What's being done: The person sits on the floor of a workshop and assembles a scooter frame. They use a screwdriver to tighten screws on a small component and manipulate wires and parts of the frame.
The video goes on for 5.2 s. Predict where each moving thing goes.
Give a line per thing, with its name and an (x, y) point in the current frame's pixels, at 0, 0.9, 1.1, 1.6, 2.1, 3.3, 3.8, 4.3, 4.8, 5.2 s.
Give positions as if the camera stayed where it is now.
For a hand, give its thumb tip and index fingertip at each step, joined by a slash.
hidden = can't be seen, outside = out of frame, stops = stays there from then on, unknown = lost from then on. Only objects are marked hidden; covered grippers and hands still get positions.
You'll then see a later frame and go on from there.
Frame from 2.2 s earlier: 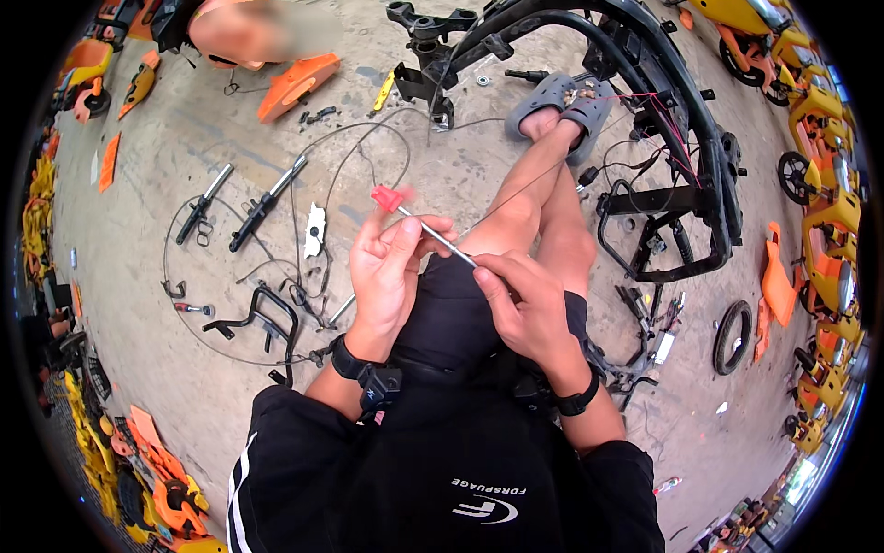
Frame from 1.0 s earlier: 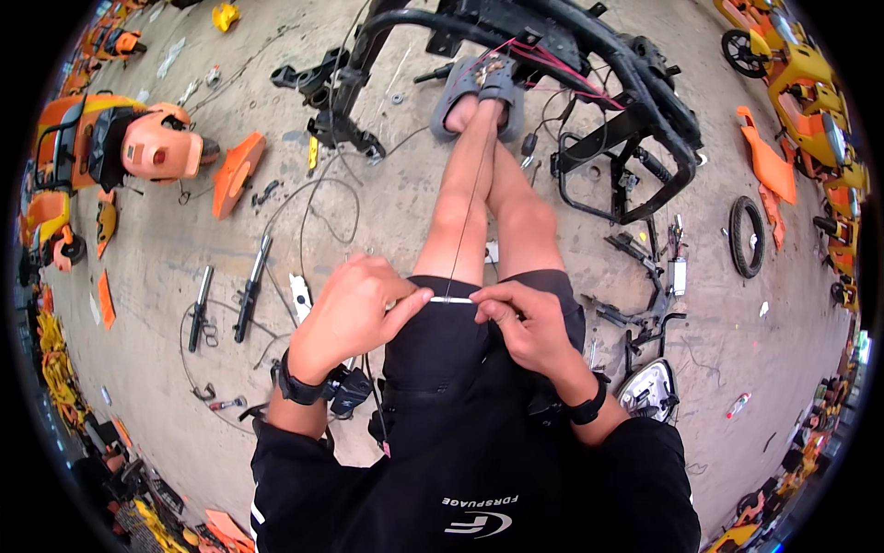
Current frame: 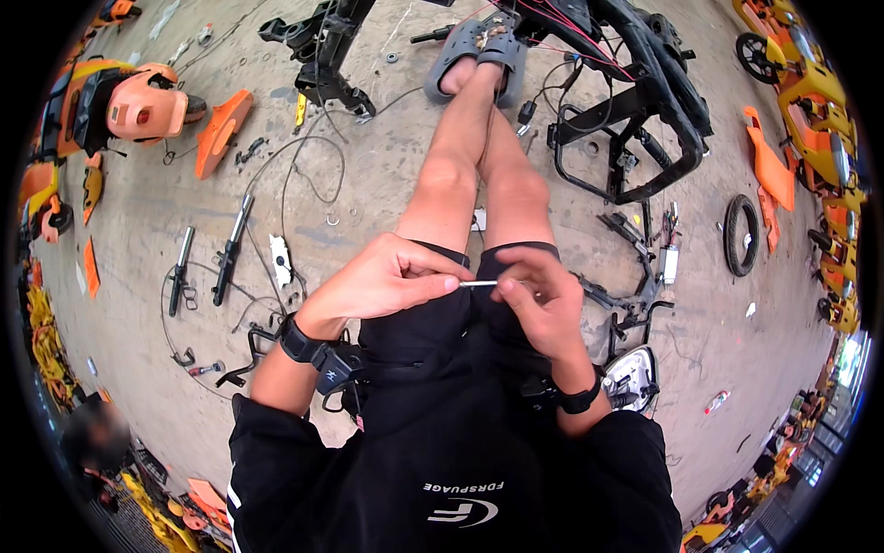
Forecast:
red-handled screwdriver: (457, 283) (468, 291) (485, 302) (488, 275) (504, 264) (504, 282) (502, 282) (469, 285) (471, 290) (462, 287)
adjustable wrench: hidden hidden (551, 344) (551, 344) (551, 344) (552, 339) (555, 339) (603, 311) (593, 277) (562, 267)
thin dark wire: (483, 173) hidden hidden hidden hidden (500, 191) (491, 165) (465, 171) (473, 180) (480, 187)
left hand: (455, 284)/(467, 276) (465, 296)/(473, 287) (479, 305)/(485, 294) (486, 283)/(477, 277) (507, 273)/(497, 260) (508, 288)/(499, 286) (505, 289)/(498, 285) (478, 292)/(466, 291) (479, 300)/(460, 289) (477, 297)/(449, 292)
right hand: (507, 278)/(506, 254) (585, 264)/(577, 256) (608, 311)/(606, 311) (531, 376)/(531, 375) (524, 376)/(524, 374) (525, 345)/(541, 350) (535, 340)/(546, 349) (590, 320)/(588, 317) (597, 276)/(581, 291) (569, 275)/(568, 291)

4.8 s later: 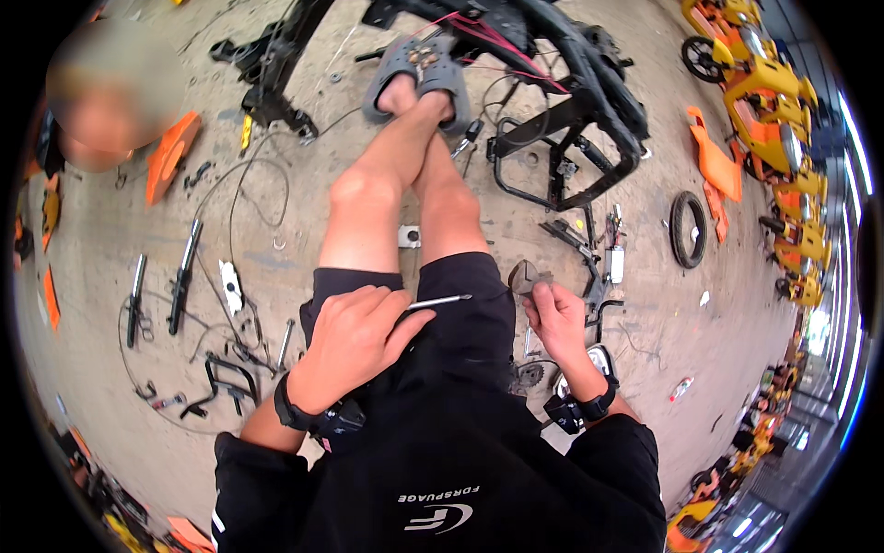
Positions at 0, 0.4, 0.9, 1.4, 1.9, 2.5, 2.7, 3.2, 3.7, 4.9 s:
red-handled screwdriver: (414, 306) (406, 303) (422, 308) (424, 317) stops
adjustable wrench: (533, 285) (501, 277) (450, 287) (444, 301) stops
thin dark wire: (411, 199) (418, 206) (434, 212) (438, 219) stops
left hand: (423, 314)/(404, 305) (421, 312)/(393, 309) (428, 320)/(396, 323) (427, 326)/(396, 324) (423, 327)/(394, 327) (425, 328)/(392, 331) stops
right hand: (539, 283)/(525, 299) (510, 285)/(511, 300) (486, 295)/(476, 270) (485, 307)/(470, 284) (486, 307)/(470, 284) (484, 306)/(468, 282) (484, 308)/(467, 282) (480, 304)/(472, 282) (475, 305)/(471, 281) (483, 308)/(470, 281)

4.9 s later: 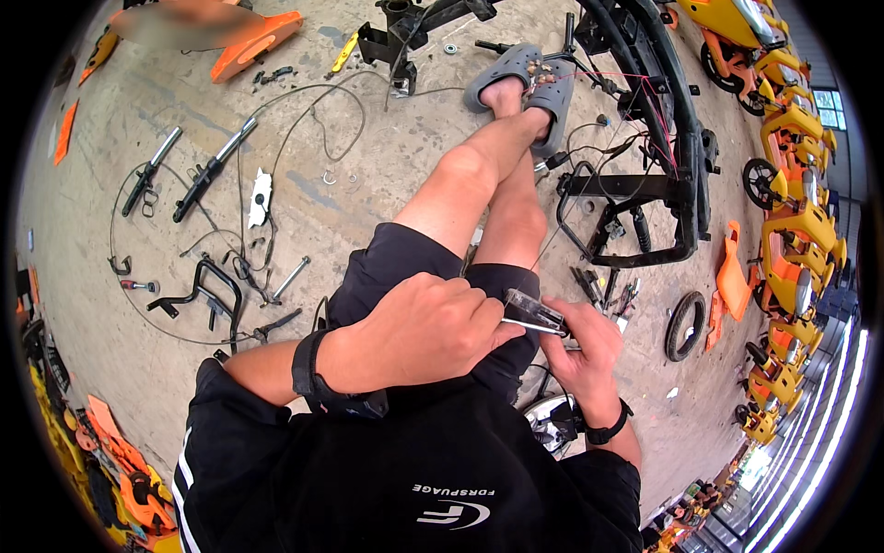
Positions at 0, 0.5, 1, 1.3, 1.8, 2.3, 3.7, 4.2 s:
red-handled screwdriver: (508, 321) (511, 324) (514, 331) stops
left hand: (503, 332)/(475, 324) (505, 338)/(478, 327) (508, 343)/(480, 329) (508, 344)/(485, 328) stops
right hand: (545, 328)/(550, 300) (547, 329)/(555, 299) (537, 327)/(553, 307) (531, 331)/(551, 310) (529, 328)/(550, 317) (536, 328)/(552, 332) (533, 324)/(555, 315) (532, 335)/(548, 299)

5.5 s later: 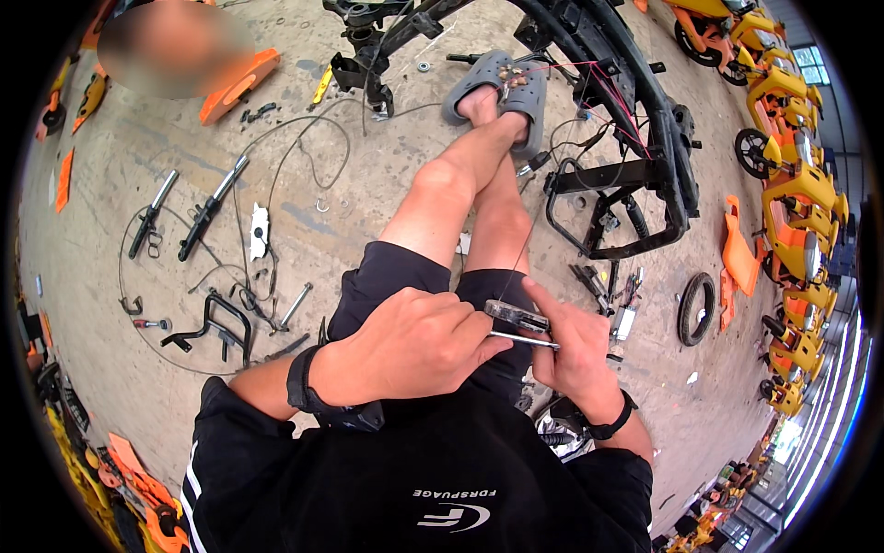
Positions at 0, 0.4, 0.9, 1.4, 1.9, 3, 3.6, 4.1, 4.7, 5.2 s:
red-handled screwdriver: (499, 335) (496, 333) (498, 335) (501, 336) (505, 342) (509, 343) (515, 347) stops
adjustable wrench: (533, 322) (530, 320) (534, 307) (540, 305) (543, 311) (543, 306) (551, 307) (546, 310) (542, 309) (547, 296)
thin dark wire: (530, 235) (529, 227) (529, 227) (532, 227) (536, 225) (537, 223) (545, 220) (537, 221) (540, 218) (543, 216)
left hand: (494, 343)/(468, 337) (488, 342)/(466, 335) (494, 342)/(460, 338) (498, 342)/(463, 341) (498, 350)/(482, 339) (497, 350)/(483, 339) (508, 353)/(485, 346) (505, 355)/(483, 347) (507, 357)/(493, 347) (511, 356)/(496, 344)
right hand: (527, 330)/(531, 282) (523, 325)/(531, 303) (520, 314)/(538, 303) (527, 312)/(544, 300) (529, 318)/(546, 302) (530, 311)/(550, 302) (531, 313)/(553, 300) (530, 312)/(552, 309) (523, 313)/(552, 311) (528, 299)/(557, 298)

